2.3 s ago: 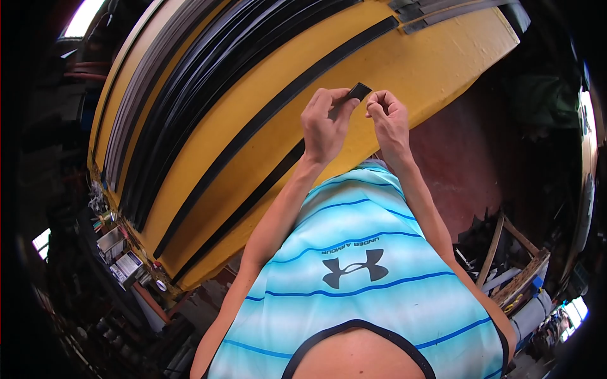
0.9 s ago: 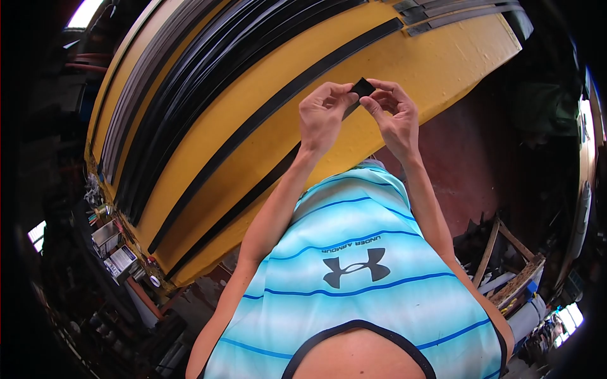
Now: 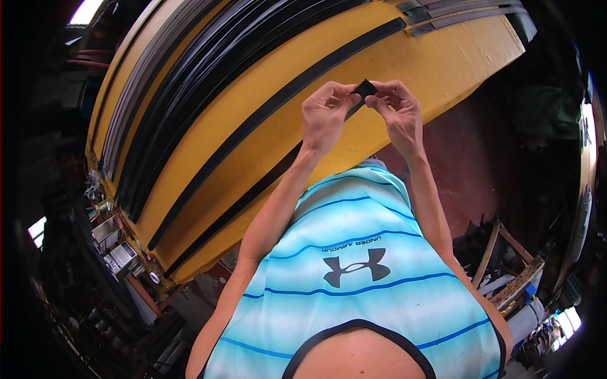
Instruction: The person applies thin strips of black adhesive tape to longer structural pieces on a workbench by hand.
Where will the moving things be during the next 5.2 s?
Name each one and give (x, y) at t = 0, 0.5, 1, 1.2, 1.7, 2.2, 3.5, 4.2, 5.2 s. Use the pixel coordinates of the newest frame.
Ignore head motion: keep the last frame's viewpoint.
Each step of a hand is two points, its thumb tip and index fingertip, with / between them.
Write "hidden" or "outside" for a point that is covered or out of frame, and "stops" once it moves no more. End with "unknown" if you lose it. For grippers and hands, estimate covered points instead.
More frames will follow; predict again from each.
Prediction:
left hand: (356, 96)/(356, 90) (357, 98)/(356, 91) (355, 97)/(355, 90) (355, 97)/(356, 89) (358, 97)/(356, 90) (359, 97)/(352, 90) (367, 103)/(362, 99) (363, 98)/(355, 92) (360, 97)/(352, 91)
right hand: (365, 100)/(368, 87) (369, 100)/(368, 91) (374, 100)/(375, 99) (372, 102)/(373, 101) (374, 101)/(375, 97) (374, 98)/(373, 92) (380, 97)/(376, 101) (371, 112)/(374, 111) (373, 101)/(373, 99)

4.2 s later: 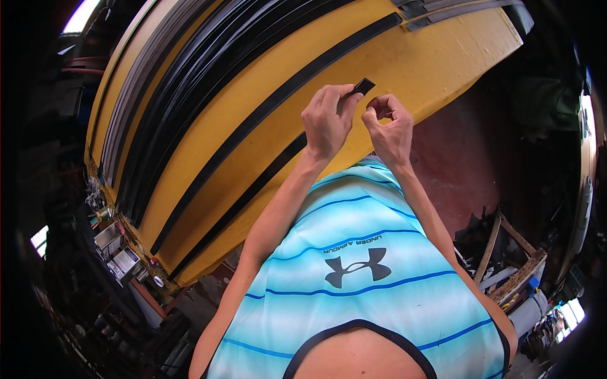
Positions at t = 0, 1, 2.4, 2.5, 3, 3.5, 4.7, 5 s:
right hand: (367, 110)/(371, 108) (369, 98)/(369, 97) (373, 94)/(369, 93) (374, 95)/(370, 93) (375, 93)/(372, 99) (376, 103)/(373, 107) (371, 101)/(374, 95) (368, 99)/(372, 95)

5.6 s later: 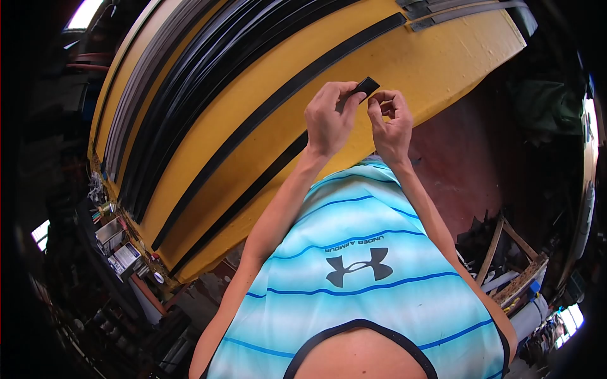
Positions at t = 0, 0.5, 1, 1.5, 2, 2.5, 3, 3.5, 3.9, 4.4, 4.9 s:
long black strip: (274, 169) (270, 173) (264, 174) (263, 175) (262, 177) (257, 177) (254, 179) stops
left hand: (360, 94)/(353, 87) (350, 94)/(342, 84) (356, 103)/(344, 95) (355, 109)/(342, 91) (352, 108)/(348, 96) (344, 108)/(332, 84) (332, 100)/(326, 99) (329, 104)/(320, 104) (329, 108)/(325, 107) (332, 102)/(324, 98) (329, 99)/(320, 99)
right hand: (370, 101)/(372, 100) (373, 85)/(366, 94) (357, 90)/(356, 104) (357, 87)/(356, 101) (357, 93)/(358, 108) (353, 88)/(354, 104) (335, 79)/(339, 99) (333, 79)/(339, 99) (340, 75)/(344, 95) (338, 76)/(342, 96) (328, 80)/(333, 99)

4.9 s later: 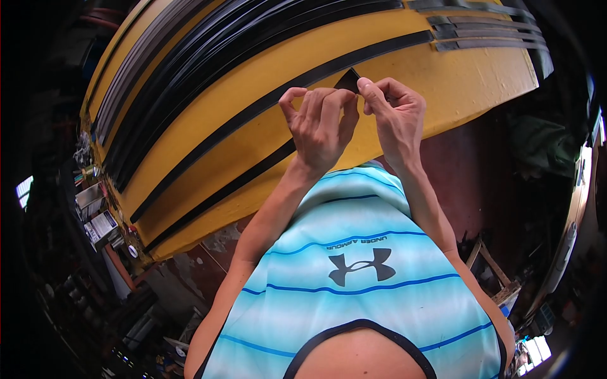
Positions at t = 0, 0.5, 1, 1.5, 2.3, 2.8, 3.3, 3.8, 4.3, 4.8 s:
left hand: (355, 99)/(349, 97) (352, 99)/(344, 101) (347, 102)/(342, 105) (341, 97)/(335, 85) (370, 104)/(367, 106) stops
right hand: (363, 81)/(361, 100) (357, 85)/(358, 102) (365, 80)/(366, 100) (384, 86)/(377, 100) (378, 108)/(390, 85) (379, 106)/(390, 82) (369, 112)/(388, 85) (375, 106)/(388, 86) (381, 103)/(389, 82) (374, 106)/(386, 81)

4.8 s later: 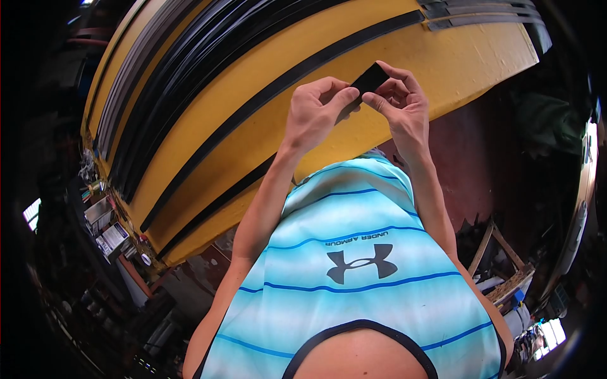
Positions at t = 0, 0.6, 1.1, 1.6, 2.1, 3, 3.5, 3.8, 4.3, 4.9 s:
long black strip: (258, 172) (258, 177) (256, 184) (255, 186) (255, 186) (259, 180) (272, 159) stops
right hand: (364, 94)/(375, 67) (369, 89)/(376, 68) (367, 90)/(377, 64) (366, 87)/(377, 61) (366, 92)/(375, 56) (370, 91)/(378, 63) (377, 90)/(374, 86) (377, 90)/(376, 88) (376, 92)/(382, 94) (382, 92)/(380, 92)

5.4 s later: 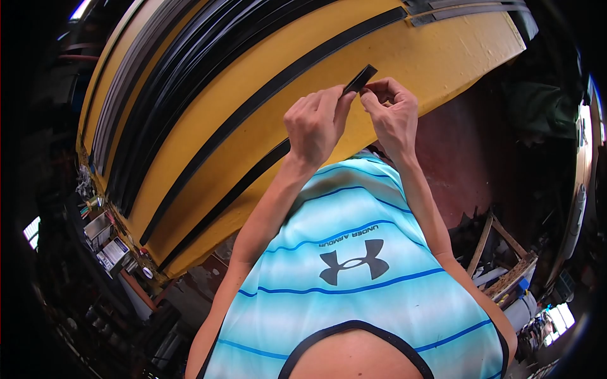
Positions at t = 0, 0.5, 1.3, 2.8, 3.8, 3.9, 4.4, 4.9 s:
right hand: (363, 91)/(363, 93) (365, 90)/(370, 97) (371, 87)/(368, 85) (370, 82)/(370, 88) (360, 103)/(365, 104) (360, 106)/(366, 106) (373, 114)/(376, 117) (368, 90)/(367, 87)

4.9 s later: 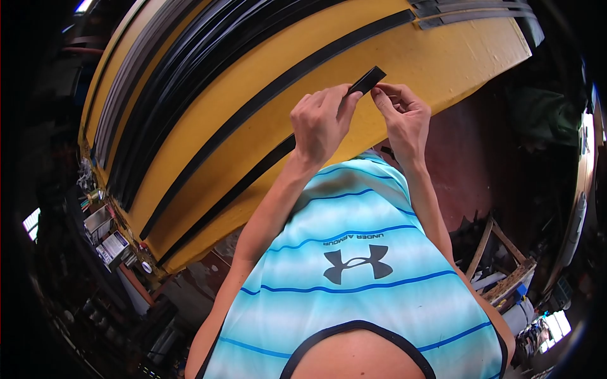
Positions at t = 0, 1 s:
right hand: (375, 92)/(375, 88) (378, 93)/(381, 100)

